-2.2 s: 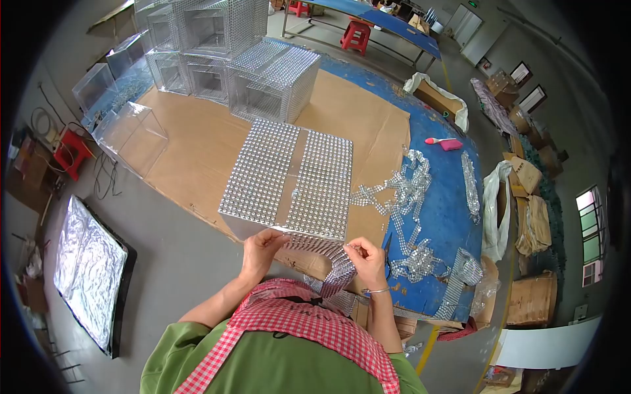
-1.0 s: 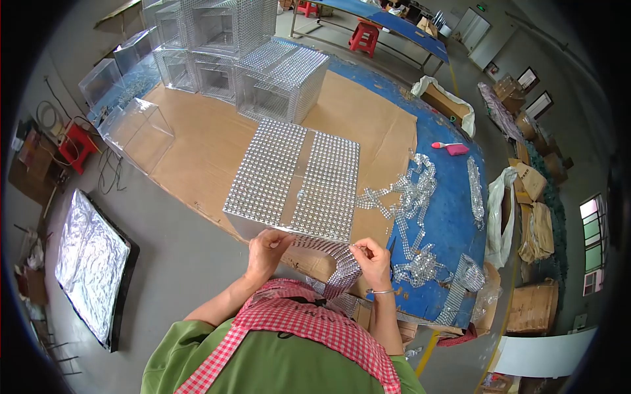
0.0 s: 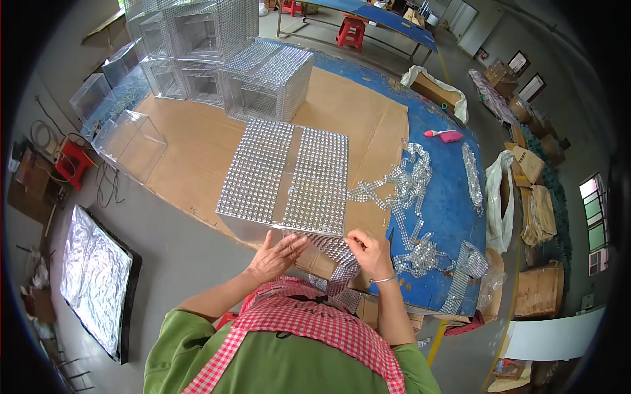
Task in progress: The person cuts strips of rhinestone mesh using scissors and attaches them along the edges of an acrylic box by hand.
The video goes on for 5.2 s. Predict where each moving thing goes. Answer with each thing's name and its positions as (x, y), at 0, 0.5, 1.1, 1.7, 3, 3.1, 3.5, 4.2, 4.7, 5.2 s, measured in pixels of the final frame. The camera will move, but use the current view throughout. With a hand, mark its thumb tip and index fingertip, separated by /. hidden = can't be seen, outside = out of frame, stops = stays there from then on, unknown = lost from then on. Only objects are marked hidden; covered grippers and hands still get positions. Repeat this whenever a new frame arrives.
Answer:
left hand: (292, 259)/(308, 244) (297, 275)/(312, 261) (327, 262)/(329, 261) (326, 265)/(328, 261) (323, 257)/(323, 257) (325, 255)/(326, 255) (328, 252)/(330, 253) (328, 251)/(328, 251) (328, 248)/(331, 249) (333, 245)/(334, 257)

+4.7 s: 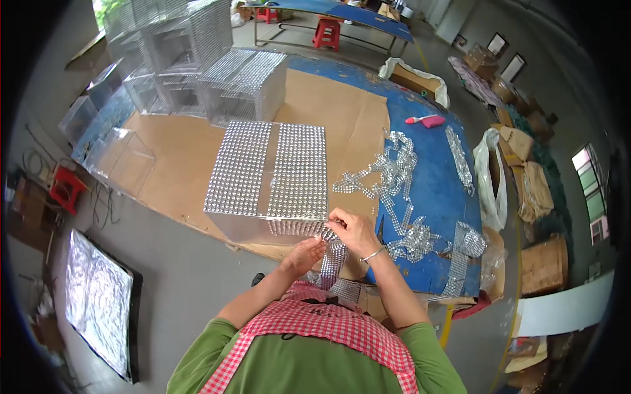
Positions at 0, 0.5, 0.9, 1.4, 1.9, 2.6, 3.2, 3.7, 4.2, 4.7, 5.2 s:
acrylic box with rhinestone-covered top: (270, 177) (270, 177) (270, 177) (270, 177) (270, 177) (270, 177) (270, 177) (270, 177) (271, 176) (266, 179) (265, 199)
long silver rhinestone mesh strip: (326, 239) (331, 241) (334, 238) (335, 237) (343, 247) (354, 249) (365, 227) (357, 217) (362, 221) (356, 252) (342, 299)
left hand: (317, 238)/(320, 239) (321, 235)/(324, 247) (316, 253)/(313, 245) (305, 221)/(304, 213) (327, 225)/(331, 215) (329, 224)/(331, 215) (327, 223)/(331, 216) (332, 226)/(332, 214) (330, 225)/(331, 211) (320, 238)/(319, 229) (278, 283)/(277, 277)
right hand: (328, 223)/(335, 219) (332, 223)/(341, 221) (332, 223)/(340, 220) (333, 223)/(343, 221) (337, 232)/(341, 232) (363, 254)/(362, 257) (372, 220)/(376, 217) (356, 199)/(360, 203) (367, 209)/(371, 215) (371, 265)/(380, 265) (379, 305)/(385, 307)

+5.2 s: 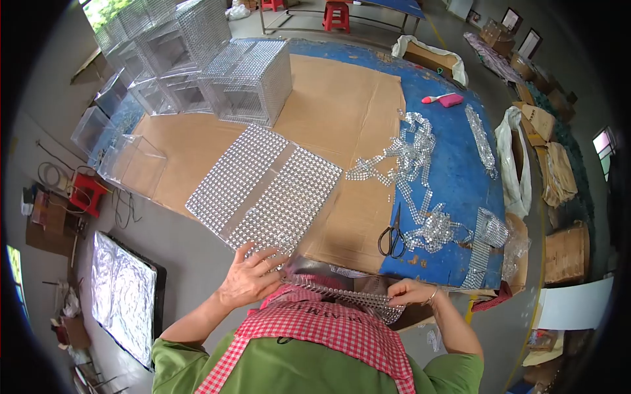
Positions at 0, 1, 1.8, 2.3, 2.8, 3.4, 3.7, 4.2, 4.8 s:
acrylic box with rhinestone-covered top: (266, 196) (279, 184) (283, 165) (285, 168) stops
long silver rhinestone mesh strip: (350, 295) (360, 214) (267, 253) (320, 228) (322, 226) (318, 224) (315, 224) (313, 223) (321, 223)
left hand: (279, 282)/(277, 276) (253, 261)/(245, 227) (227, 212)/(228, 189) (228, 208)/(228, 191) (228, 208)/(229, 190) (276, 232)/(271, 213) (294, 251)/(294, 230) (242, 221)/(221, 204) (231, 208)/(208, 190)
right hand: (388, 303)/(394, 305) (368, 197)/(365, 176) (314, 292)/(316, 287) (346, 226)/(354, 229) (348, 222)/(355, 224) (346, 219)/(348, 215) stops

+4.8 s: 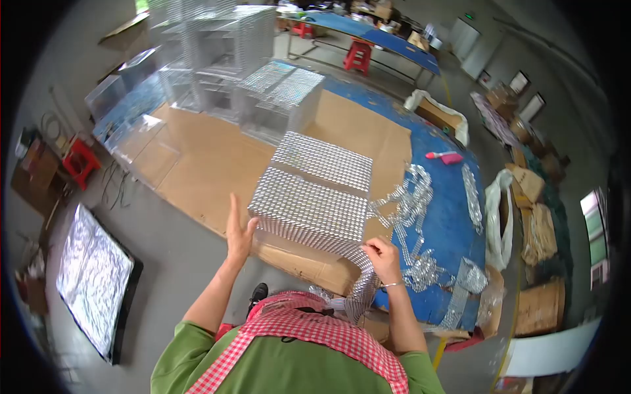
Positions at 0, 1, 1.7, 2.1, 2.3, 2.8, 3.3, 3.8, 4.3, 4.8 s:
acrylic box with rhinestone-covered top: (314, 193) (315, 191) (303, 202) (301, 208) (300, 207) (306, 199) stops
long silver rhinestone mesh strip: (340, 248) (365, 262) (322, 296) (364, 275) (368, 245) (351, 251) (322, 261) (311, 280) (329, 253) (334, 252)
left hand: (259, 218)/(240, 196) (358, 248)/(365, 239) (301, 279)/(313, 276) (301, 290)/(307, 283) (302, 291)/(306, 283) (254, 253)/(263, 246) (243, 240)/(250, 226) (249, 245)/(255, 225) (253, 241)/(255, 225) (251, 240)/(255, 226)
right hand: (365, 247)/(369, 246) (368, 247)/(372, 246) (333, 313)/(335, 312) (394, 270)/(396, 272) (385, 230)/(389, 221) (370, 245)/(375, 226) (349, 263)/(362, 250) (350, 302)/(353, 301) (363, 257)/(370, 259) (364, 251)/(370, 253)

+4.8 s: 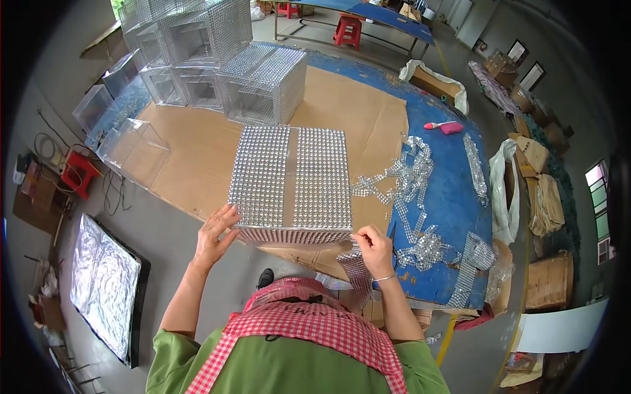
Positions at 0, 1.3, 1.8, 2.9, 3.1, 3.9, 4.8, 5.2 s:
long silver rhinestone mesh strip: (323, 237) (329, 239) (345, 250) (318, 239) (318, 237) (336, 241) (357, 260) (345, 258)
left hand: (236, 232)/(238, 218) (305, 264)/(316, 246) (331, 255)/(344, 239) (250, 258)/(248, 239) (252, 255)/(242, 237) (318, 268)/(332, 252) (348, 239)/(355, 225) (346, 242)/(350, 230)
right hand: (355, 235)/(362, 237) (355, 234)/(355, 226) (354, 234)/(355, 226) (354, 234)/(355, 226) (354, 234)/(355, 226) (354, 235)/(355, 224) (356, 237)/(366, 239) (340, 280)/(341, 279)

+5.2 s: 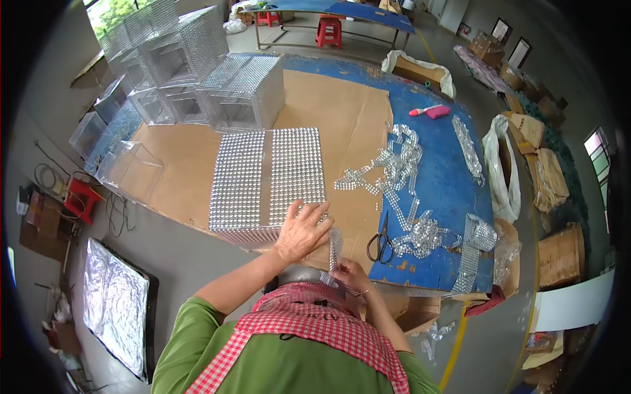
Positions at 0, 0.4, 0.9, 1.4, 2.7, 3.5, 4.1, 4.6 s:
acrylic box with rhinestone-covered top: (268, 183) (265, 194) (274, 204) (279, 197) (288, 181) stops
long silver rhinestone mesh strip: (334, 251) (317, 275) (352, 252) (349, 230) (292, 274) (334, 232) (334, 228) (327, 229)
left hand: (326, 233)/(328, 220) (292, 268)/(298, 259) (299, 288)/(303, 279) (295, 278)/(297, 274) (238, 241)/(248, 220) (242, 237)/(249, 219) stops
right hand: (331, 274)/(333, 273) (342, 296)/(345, 292) (379, 228)/(386, 213) (356, 212)/(359, 178) (340, 304)/(344, 305) (369, 222)/(375, 225) (369, 217)/(374, 218) (367, 214)/(368, 213)

